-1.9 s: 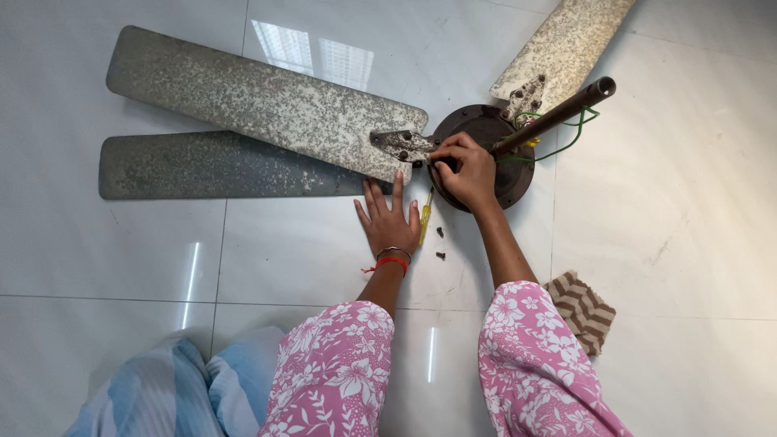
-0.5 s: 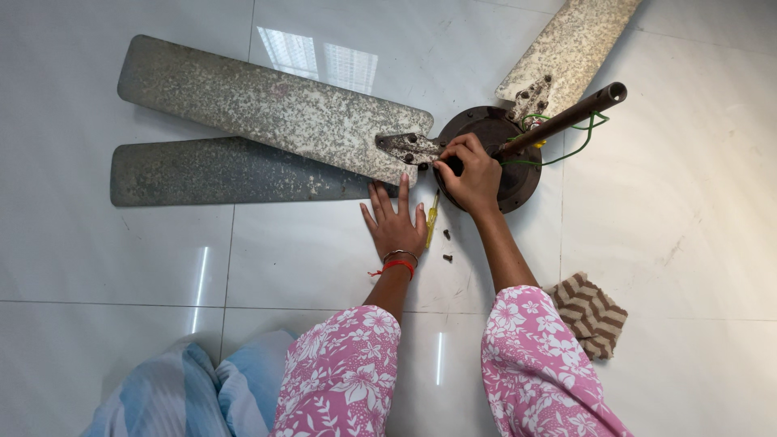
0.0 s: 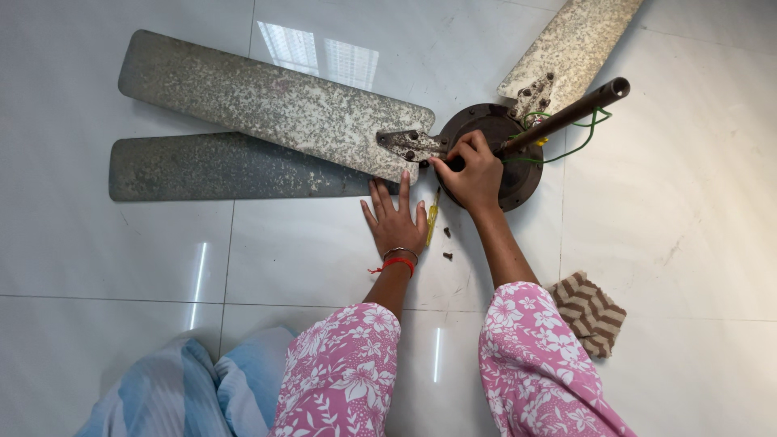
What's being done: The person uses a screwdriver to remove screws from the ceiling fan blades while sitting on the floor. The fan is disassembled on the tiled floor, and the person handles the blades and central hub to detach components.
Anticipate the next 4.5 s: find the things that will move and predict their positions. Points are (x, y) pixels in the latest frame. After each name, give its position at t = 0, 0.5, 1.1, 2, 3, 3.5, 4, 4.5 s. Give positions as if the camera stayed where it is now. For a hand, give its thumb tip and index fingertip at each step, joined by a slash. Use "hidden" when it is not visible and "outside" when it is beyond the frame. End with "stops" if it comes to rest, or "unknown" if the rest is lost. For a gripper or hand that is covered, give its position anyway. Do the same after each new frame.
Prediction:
right hand: (432, 159)/(454, 161) (437, 162)/(452, 164) (435, 166)/(449, 157) (432, 164)/(449, 161) (433, 163)/(449, 160) (435, 168)/(445, 155) (451, 162)/(438, 144) (436, 163)/(443, 134)

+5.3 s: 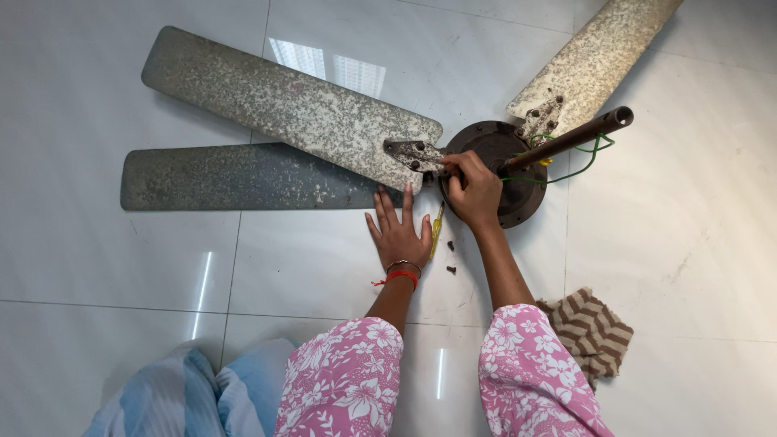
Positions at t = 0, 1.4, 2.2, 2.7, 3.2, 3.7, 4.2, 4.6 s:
yellow screwdriver: (437, 229) (437, 223) (437, 215) (462, 200) (494, 157) (487, 148) (487, 142) (489, 142)
small dark screw: (444, 171) hidden hidden (421, 226) stops
right hand: (456, 172)/(444, 162) (433, 217)/(442, 209) (432, 223)/(438, 213) (460, 199)/(466, 191) (469, 146)/(470, 133) (465, 140)/(466, 151) (465, 137)/(465, 144) (467, 136)/(466, 144)

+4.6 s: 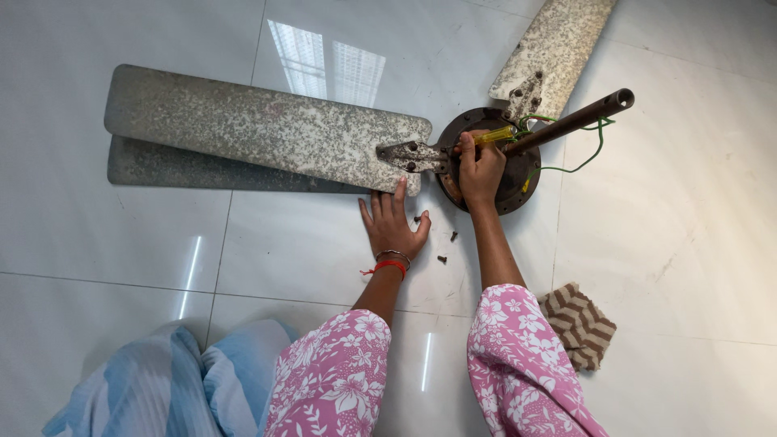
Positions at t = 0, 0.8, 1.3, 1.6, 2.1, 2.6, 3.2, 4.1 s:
yellow screwdriver: (487, 138) (478, 134) (476, 127) (470, 132) (476, 130) (471, 137) (457, 121) (483, 118)
right hand: (465, 131)/(464, 139) (454, 137)/(458, 137) (447, 137)/(454, 132) (445, 138)/(451, 136) (448, 142)/(453, 115) (449, 149)/(443, 145) (448, 146)/(440, 138) (455, 133)/(453, 120)

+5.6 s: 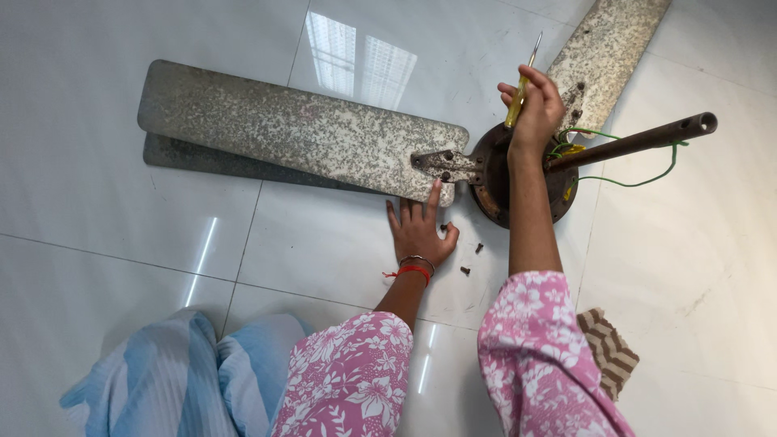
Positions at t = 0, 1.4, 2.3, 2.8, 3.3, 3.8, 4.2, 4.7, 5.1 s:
yellow screwdriver: (522, 87) (535, 162) (530, 149) (515, 138) (507, 145) (499, 137) (497, 139) stops
right hand: (528, 89)/(519, 72) (515, 164)/(519, 156) (518, 151)/(539, 127) (502, 143)/(510, 136) (500, 123)/(507, 144) (501, 118)/(491, 124) (484, 138)/(484, 141) (501, 114)/(492, 136) (493, 130)/(484, 136)

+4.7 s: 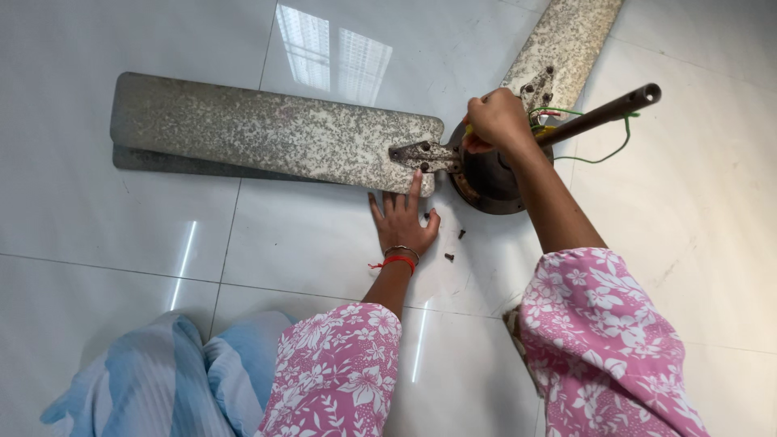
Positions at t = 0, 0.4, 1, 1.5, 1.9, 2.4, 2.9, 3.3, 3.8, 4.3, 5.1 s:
yellow screwdriver: (469, 130) (470, 133) (479, 133) (478, 126) (475, 136) (490, 143) (491, 143) (478, 129) (474, 132) (475, 127) (470, 135)
right hand: (475, 103)/(467, 126) (468, 119)/(460, 126) (470, 126)/(469, 137) (478, 104)/(469, 123) (474, 113)/(469, 132) (493, 123)/(480, 142) (492, 124)/(480, 144) (480, 119)/(484, 114) (473, 124)/(473, 127) (472, 118)/(473, 123) (473, 116)/(469, 124)

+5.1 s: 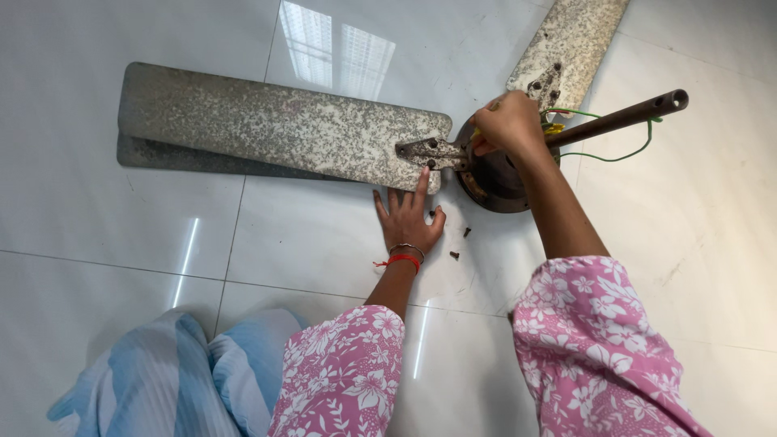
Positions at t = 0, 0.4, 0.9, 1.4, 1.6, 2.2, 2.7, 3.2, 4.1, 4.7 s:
right hand: (482, 115)/(477, 122) (474, 126)/(466, 132) (481, 132)/(465, 141) (481, 149)/(475, 147) (484, 109)/(500, 119) (496, 127)/(506, 134) (493, 120)/(499, 122) (492, 131)/(494, 130) (496, 131)/(482, 126) (503, 143)/(482, 136)

